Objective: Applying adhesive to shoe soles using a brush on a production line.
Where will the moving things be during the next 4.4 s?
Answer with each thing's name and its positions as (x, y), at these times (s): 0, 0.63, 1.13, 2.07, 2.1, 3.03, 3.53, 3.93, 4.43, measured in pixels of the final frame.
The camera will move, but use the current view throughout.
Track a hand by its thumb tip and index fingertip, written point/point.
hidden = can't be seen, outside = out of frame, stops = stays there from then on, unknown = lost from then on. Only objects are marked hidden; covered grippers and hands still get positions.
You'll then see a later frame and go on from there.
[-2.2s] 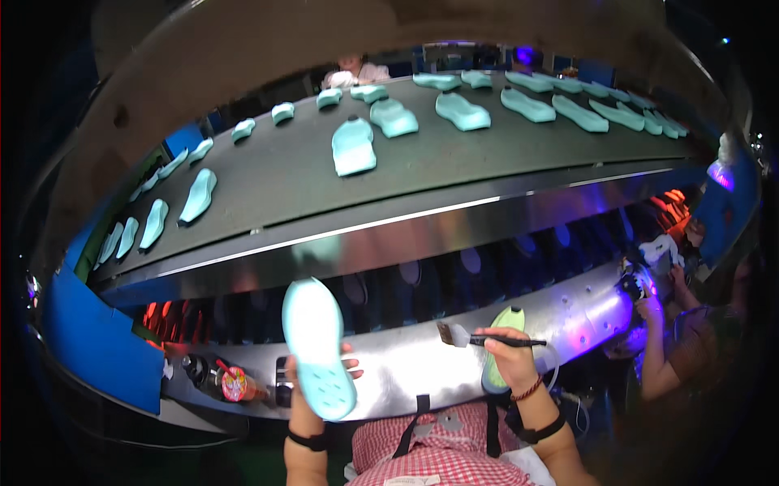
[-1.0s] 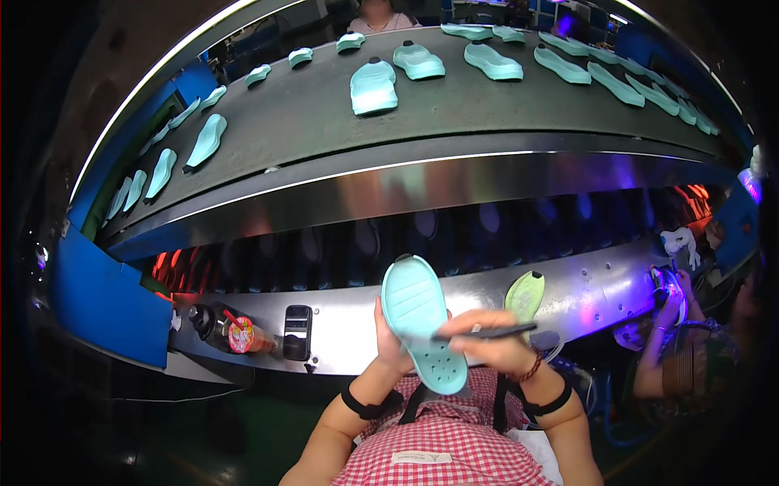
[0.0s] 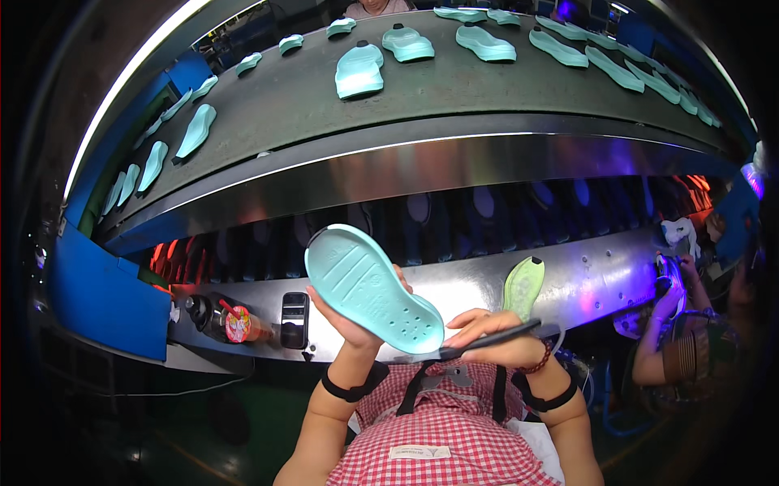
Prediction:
black-handled glue brush: (470, 345) (468, 366) (491, 347) (476, 367) (484, 355) (484, 337) (484, 328) (484, 359) (492, 343)
turquoise shoe sole: (372, 292) (451, 296) (445, 319) (405, 304) (407, 305) (405, 262) (413, 248) (471, 302) (454, 318)
left hand: (305, 288)/(376, 254) (407, 292)/(437, 294) (408, 310)/(434, 308) (354, 284)/(412, 265) (351, 286)/(409, 266) (371, 290)/(415, 260) (373, 273)/(419, 251) (437, 294)/(460, 297) (438, 313)/(451, 316)
right hand: (465, 361)/(453, 346) (463, 375)/(450, 363) (497, 356)/(481, 348) (467, 368)/(460, 356) (469, 368)/(463, 354) (473, 346)/(465, 332) (474, 348)/(467, 333) (487, 361)/(471, 354) (499, 346)/(479, 343)

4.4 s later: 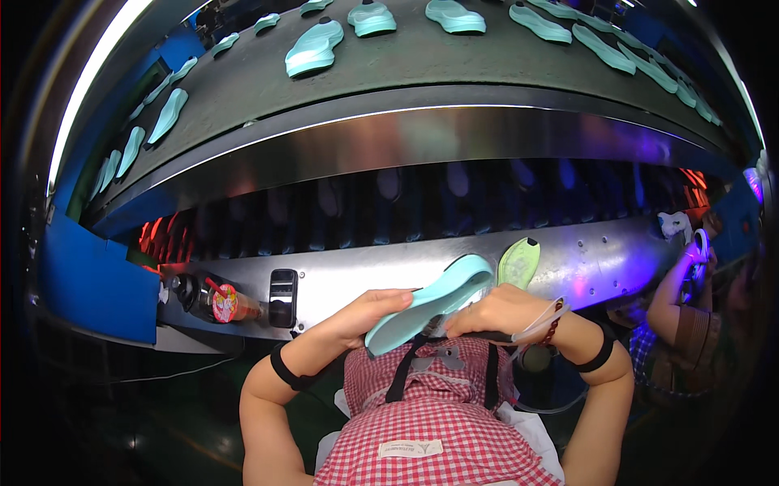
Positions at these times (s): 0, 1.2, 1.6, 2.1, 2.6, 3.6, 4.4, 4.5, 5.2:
black-handled glue brush: (469, 333) (513, 297) (505, 296) (500, 299) (514, 301) (511, 299) (528, 285) (512, 280) (482, 325)
turquoise shoe sole: (430, 304) (293, 165) (203, 94) stops
turquoise shoe sole: (314, 47) (314, 47) (314, 47) (290, 37) (282, 35) (391, 11) (366, 273) (417, 277) (432, 285)
turquoise shoe sole: (371, 17) (371, 17) (371, 17) (371, 17) (371, 17) (436, 23) stops
left hand: (412, 299)/(427, 301) (244, 194)/(299, 165) (232, 84)/(231, 85) (312, 87)/(288, 62) (310, 81)/(290, 72) (378, 57)/(393, 47) (331, 274)/(382, 259) (378, 265)/(424, 263) (385, 260)/(438, 255)
right hand: (476, 336)/(454, 332) (517, 304)/(508, 294) (508, 297)/(502, 290) (504, 298)/(497, 292) (519, 301)/(513, 295) (510, 306)/(500, 302) (526, 287)/(525, 275) (512, 285)/(510, 271) (475, 331)/(469, 318)

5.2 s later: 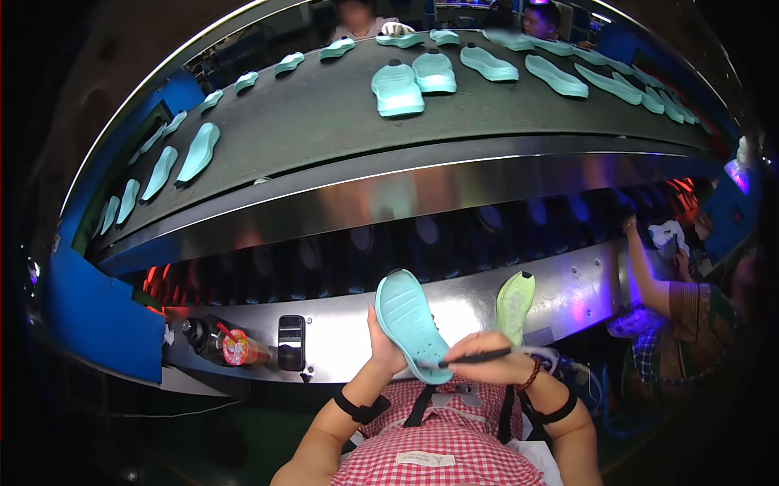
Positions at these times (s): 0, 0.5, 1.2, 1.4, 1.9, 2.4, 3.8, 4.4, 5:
black-handled glue brush: (463, 360) (468, 349) (479, 339) (486, 342) (479, 364) (498, 350) (484, 352) (487, 339) (505, 362)
turquoise shoe sole: (411, 326) (425, 324) (393, 302) (400, 301) (465, 302) (456, 332) (420, 302) (432, 276) (467, 280)
left hand: (371, 306)/(420, 299) (376, 299)/(433, 292) (319, 306)/(386, 272) (325, 300)/(396, 269) (412, 310)/(443, 306) (421, 330)/(442, 331) (350, 296)/(410, 271) (388, 302)/(429, 276) (416, 288)/(454, 283)
right hand: (457, 365)/(450, 354) (463, 353)/(458, 340) (469, 364)/(461, 351) (479, 360)/(471, 348) (478, 368)/(468, 356) (502, 360)/(487, 354) (479, 363)/(472, 350) (478, 359)/(471, 346) (496, 373)/(487, 360)

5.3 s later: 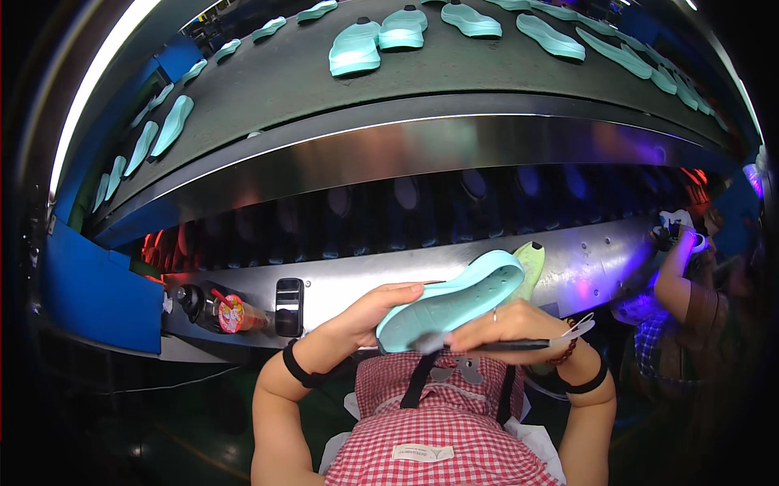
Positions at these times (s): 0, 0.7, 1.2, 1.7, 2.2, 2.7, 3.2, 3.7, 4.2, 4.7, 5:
black-handled glue brush: (478, 345) (494, 288) (526, 298) (528, 301) (522, 308) (522, 309) (540, 313) (533, 313) stops
turquoise shoe sole: (450, 303) (443, 281) (312, 165) hidden hidden hidden hidden hidden hidden hidden hidden
drink cup with colorful lid and red straw: (239, 316) (239, 316) (239, 316) (239, 316) (236, 314) (230, 303) (426, 354) (436, 357) (433, 372) (421, 377) (416, 379)
left hand: (424, 289)/(447, 290) (412, 282)/(443, 280) (254, 195)/(308, 167) (301, 286)/(303, 277) (253, 312)/(216, 308) (238, 314)/(202, 297) (423, 389)/(417, 310) (421, 414)/(446, 332) (435, 423)/(442, 348) (429, 422)/(433, 341) (420, 424)/(426, 336)
right hand: (478, 361)/(458, 355) (490, 296)/(483, 282) (531, 301)/(522, 290) (535, 299)/(527, 290) (529, 306)/(521, 299) (527, 309)/(519, 302) (545, 311)/(539, 304) stops

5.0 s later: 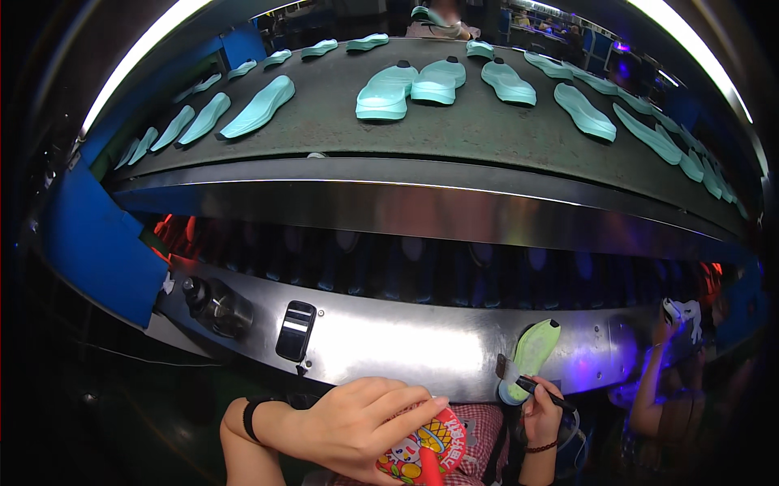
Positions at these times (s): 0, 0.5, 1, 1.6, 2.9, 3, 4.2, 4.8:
black-handled glue brush: (533, 388) (536, 384) (540, 381) (543, 381) (524, 376) (526, 375) (498, 353) (471, 364)
turquoise shoe sole: (386, 92) (386, 92) (386, 92) (386, 92) (450, 91) (486, 96) (457, 358) (450, 345)
turquoise shoe sole: (438, 80) (438, 80) (438, 80) (438, 80) (492, 95) (538, 102) (569, 121) (569, 121)
turquoise shoe sole: (508, 81) (508, 81) (508, 81) (508, 81) (539, 93) (574, 96) (581, 111) (581, 111)
turquoise shoe sole: (584, 112) (584, 112) (584, 112) (584, 112) (584, 112) (604, 120) (618, 137) (618, 137)
drink cup with colorful lid and red straw: (421, 443) (312, 355) (238, 315) (251, 323) stops
left hand: (407, 479)/(439, 403) (319, 380)/(296, 319) (247, 319)/(217, 304) (221, 310)/(200, 311) (426, 115)/(418, 107) (460, 121)/(452, 113) (413, 328)/(471, 334) (415, 328)/(458, 325)
right hand: (542, 387)/(538, 379) (548, 383)/(543, 376) (552, 382)/(547, 374) (553, 380)/(547, 372) (529, 373)/(518, 371) (529, 376)/(516, 375) (496, 357)/(494, 345) (466, 369)/(466, 357)

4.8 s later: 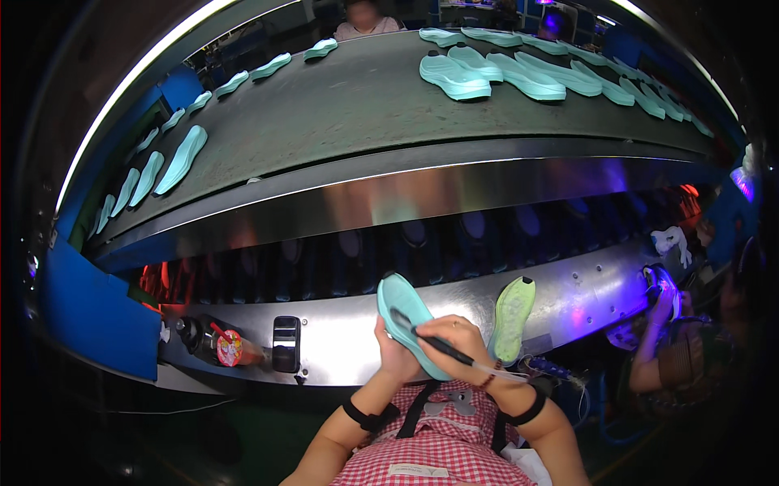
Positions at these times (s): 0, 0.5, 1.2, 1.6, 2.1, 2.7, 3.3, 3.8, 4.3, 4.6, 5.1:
black-handled glue brush: (432, 340) (449, 358) (468, 347) (463, 371) (465, 353) (466, 339) (479, 369) (493, 356) (470, 346) (455, 393) (464, 346)
turquoise shoe sole: (411, 326) (415, 338) (369, 313) (364, 316) (370, 307) (390, 285) (457, 327) (438, 341) (410, 340) (396, 325) (398, 303)
left hand: (378, 317)/(420, 305) (371, 316)/(422, 303) (309, 324)/(370, 286) (301, 325)/(364, 282) (308, 317)/(376, 280) (347, 309)/(401, 277) (421, 335)/(447, 328) (393, 338)/(421, 335) (363, 308)/(427, 305) (349, 302)/(407, 290) (344, 290)/(399, 264)
right hand: (428, 346)/(425, 334) (441, 361)/(434, 349) (459, 365)/(453, 352) (456, 377)/(447, 364) (458, 366)/(450, 351) (466, 349)/(457, 337) (477, 386)/(466, 377) (491, 381)/(479, 375) (460, 354)/(457, 341) (450, 393)/(444, 384) (455, 357)/(450, 345)

